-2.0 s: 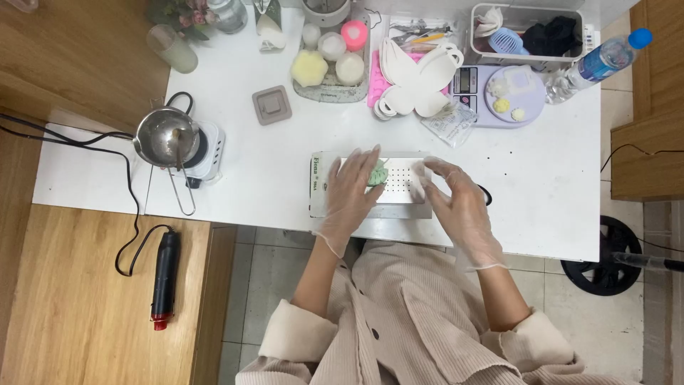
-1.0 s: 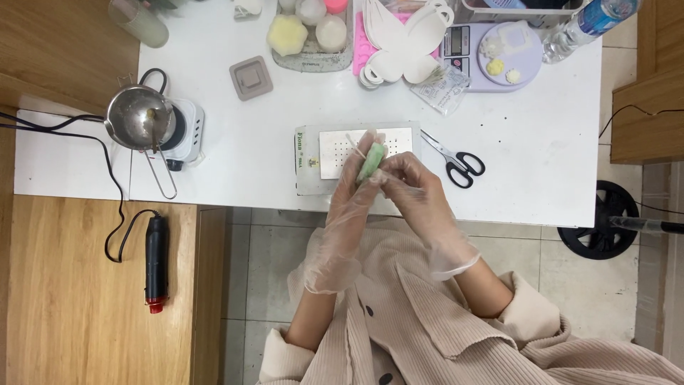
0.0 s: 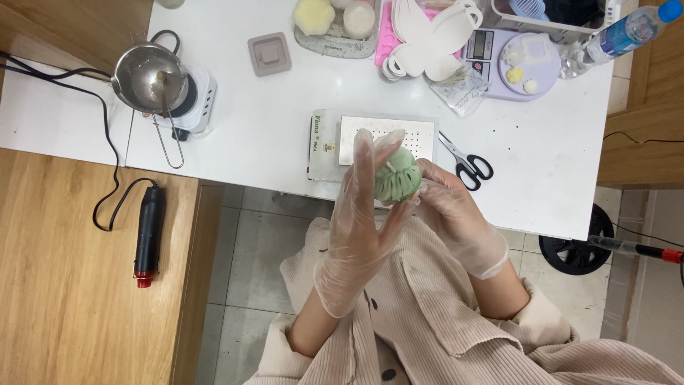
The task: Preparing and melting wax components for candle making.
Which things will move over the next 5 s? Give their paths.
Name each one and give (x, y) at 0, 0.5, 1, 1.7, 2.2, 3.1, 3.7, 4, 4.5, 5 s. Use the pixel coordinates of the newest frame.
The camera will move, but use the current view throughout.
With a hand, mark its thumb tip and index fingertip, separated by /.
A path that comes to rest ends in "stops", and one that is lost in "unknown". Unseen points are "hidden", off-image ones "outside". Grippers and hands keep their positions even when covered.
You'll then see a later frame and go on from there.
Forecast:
green molded candle: (397, 176) (393, 172) (378, 163) (367, 155) (355, 146) (358, 142) (382, 159) (389, 161) stops
black-handled scissors: (464, 160) (464, 160) (464, 160) (464, 160) (455, 156) (465, 175) (416, 177) stops
wick with metal tab: hidden hidden (391, 175) (393, 173) (386, 150) (381, 139) (404, 157) (406, 156) (410, 156) (414, 146)
left hand: (418, 195)/(360, 139) (402, 189)/(395, 151) (387, 175)/(379, 142) (372, 163)/(367, 138) (356, 155)/(350, 130) (346, 145)/(351, 135) (360, 154)/(374, 149) (361, 150)/(375, 150) (366, 149)/(376, 150) (375, 146)/(382, 150)
right hand: (422, 182)/(403, 176) (415, 175)/(394, 169) (405, 179)/(399, 176) (417, 164)/(407, 164) (472, 190)/(481, 174) (452, 199)/(472, 193) (429, 207)/(445, 191) (425, 203)/(442, 186) (423, 201)/(442, 195) (420, 200)/(441, 192)

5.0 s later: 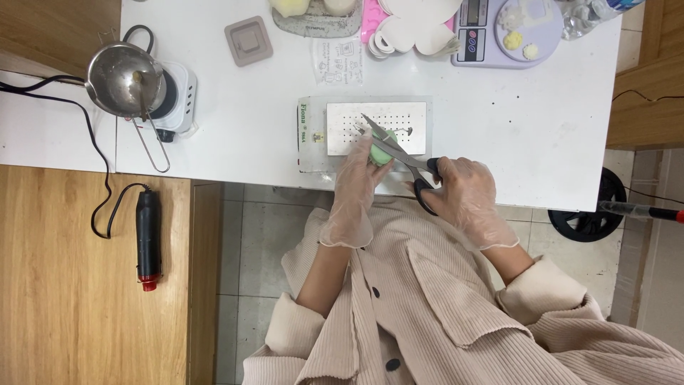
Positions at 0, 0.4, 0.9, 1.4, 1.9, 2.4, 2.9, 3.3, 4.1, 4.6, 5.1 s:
green molded candle: (383, 148) (384, 147) (385, 148) (388, 148) (391, 147) (393, 145) (389, 141) (379, 136) (355, 143) (394, 191) (382, 234)
black-handled scissors: (408, 161) (411, 160) (410, 160) (412, 159) (412, 158) (413, 156) (413, 154) (413, 154) (464, 140) (453, 133) (453, 133)
wick with metal tab: (407, 130) (402, 115) (403, 113) (405, 111) (404, 110) (406, 106) (411, 108) (422, 128) stops
left hand: (366, 134)/(375, 136) (365, 136)/(375, 136) (361, 135)/(372, 132) (365, 132)/(379, 137) (364, 130)/(381, 134) (367, 128)/(385, 133) (362, 129)/(376, 129) (351, 125)/(365, 128) (348, 133)/(359, 125) (398, 196)/(399, 171) (386, 230)/(383, 213)
right hand: (417, 187)/(439, 178) (416, 186)/(442, 181) (414, 186)/(439, 178) (412, 184)/(443, 181) (413, 184)/(442, 178) (408, 182)/(442, 175) (409, 179)/(442, 178) (409, 182)/(442, 177) (458, 164)/(482, 167) (449, 145)/(457, 125) (429, 140)/(428, 130)

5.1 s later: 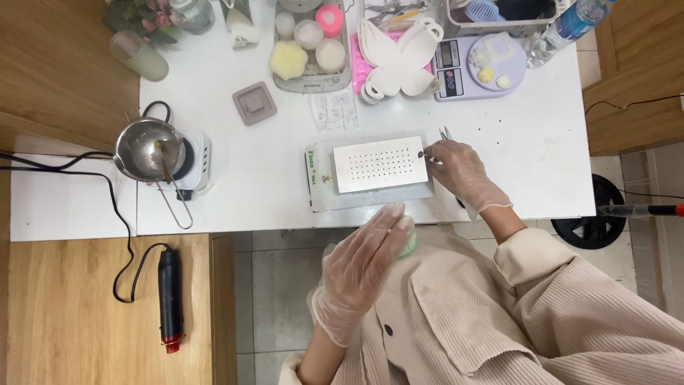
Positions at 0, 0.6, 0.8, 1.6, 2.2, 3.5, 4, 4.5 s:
green molded candle: (406, 242) (360, 204) (361, 189) (238, 223) (128, 246) (128, 206) (158, 218) (163, 197)
wick with metal tab: (422, 155) (445, 45) (436, 1) hidden hidden hidden hidden hidden
gold stirring spoon: (162, 157) (162, 157) (162, 157) (162, 157) (144, 155) (182, 146) (188, 137) (185, 137)
left hand: (408, 239)/(406, 220) (359, 195)/(358, 186) (356, 180)/(358, 175) (223, 222)/(237, 209) (117, 242)/(132, 233) (115, 204)/(130, 197) (140, 210)/(159, 207) (162, 184)/(169, 184)
right hand: (429, 163)/(427, 154) (448, 40)/(448, 44) outside/(434, 1) (222, 174)/(199, 146) (166, 182)/(157, 170) (195, 118)/(196, 128) (203, 117)/(201, 123) (203, 115)/(201, 123)

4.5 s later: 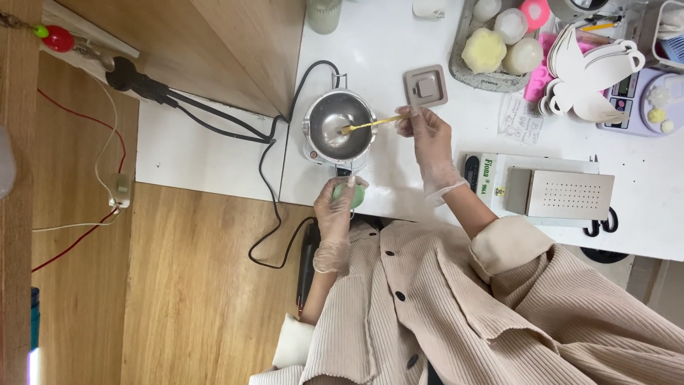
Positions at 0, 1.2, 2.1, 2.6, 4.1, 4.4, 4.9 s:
green molded candle: (349, 195) (361, 198) stops
gold stirring spoon: (373, 123) (384, 113) (358, 125) (373, 109) (376, 128) (380, 134) (375, 116)
steel melting pot with wire handle: (340, 126) (350, 131) stops
left hand: (353, 179)/(357, 180) (372, 195)/(360, 190) stops
right hand: (412, 108)/(399, 112) (418, 102)/(406, 102) (372, 125)/(366, 114) (395, 104)/(386, 99) (403, 130)/(396, 126) (400, 131)/(393, 128) (397, 106)/(391, 107)

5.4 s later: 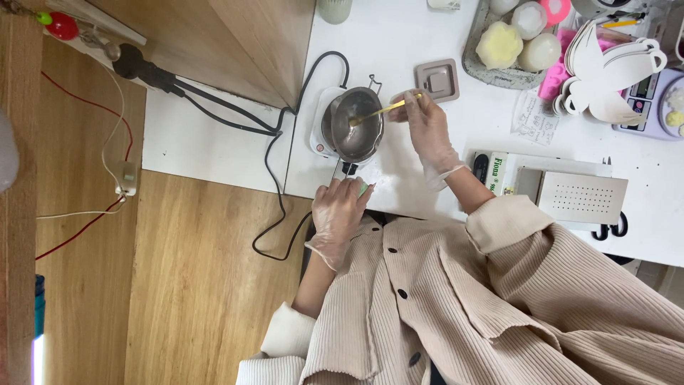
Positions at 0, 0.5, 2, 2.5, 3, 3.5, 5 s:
green molded candle: (362, 189) (357, 188) (287, 243) (285, 246) (287, 244) (288, 241) (453, 165)
gold stirring spoon: (383, 110) (370, 107) (348, 133) stops
steel melting pot with wire handle: (355, 124) (347, 121) (333, 133) stops
left hand: (372, 188)/(357, 185) (370, 185)/(359, 181) (286, 236)/(286, 233) (286, 239)/(286, 236) (288, 237)/(286, 232) (287, 234)/(286, 229) (434, 148)/(440, 143)
right hand: (407, 96)/(395, 103) (393, 94)/(385, 94) (341, 173)/(332, 177) (340, 167)/(340, 183) (343, 180)/(330, 182) (343, 175)/(336, 184) (470, 150)/(452, 156)

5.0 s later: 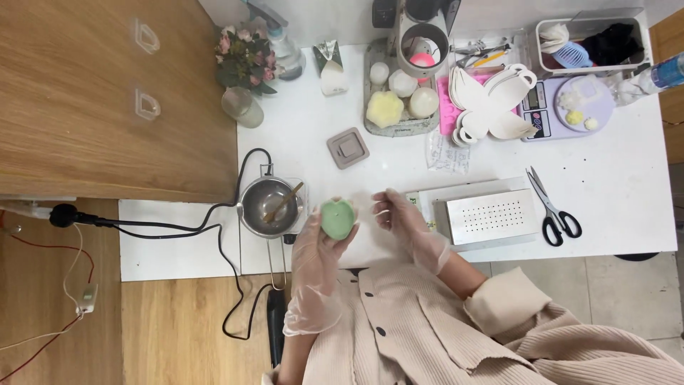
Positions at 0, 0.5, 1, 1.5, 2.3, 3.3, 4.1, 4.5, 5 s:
green molded candle: (338, 219) (395, 210) (419, 218) (422, 225) (465, 228) (524, 245) (477, 251) (449, 273) (378, 289)
left hand: (311, 212)/(326, 203) (395, 201)/(400, 192) (423, 210)/(427, 202) (427, 219)/(429, 209) (468, 224)/(466, 213) (532, 241)/(519, 232) (478, 249)/(468, 237) (448, 272)/(444, 258) (379, 290)/(377, 277)
right hand: (388, 191)/(374, 201) (426, 185)/(398, 189) (436, 202)/(420, 197) (434, 216)/(419, 207) (504, 199)/(474, 208) (535, 214)/(506, 227) (498, 226)/(465, 230) (464, 245)/(436, 249) (394, 248)/(384, 240)

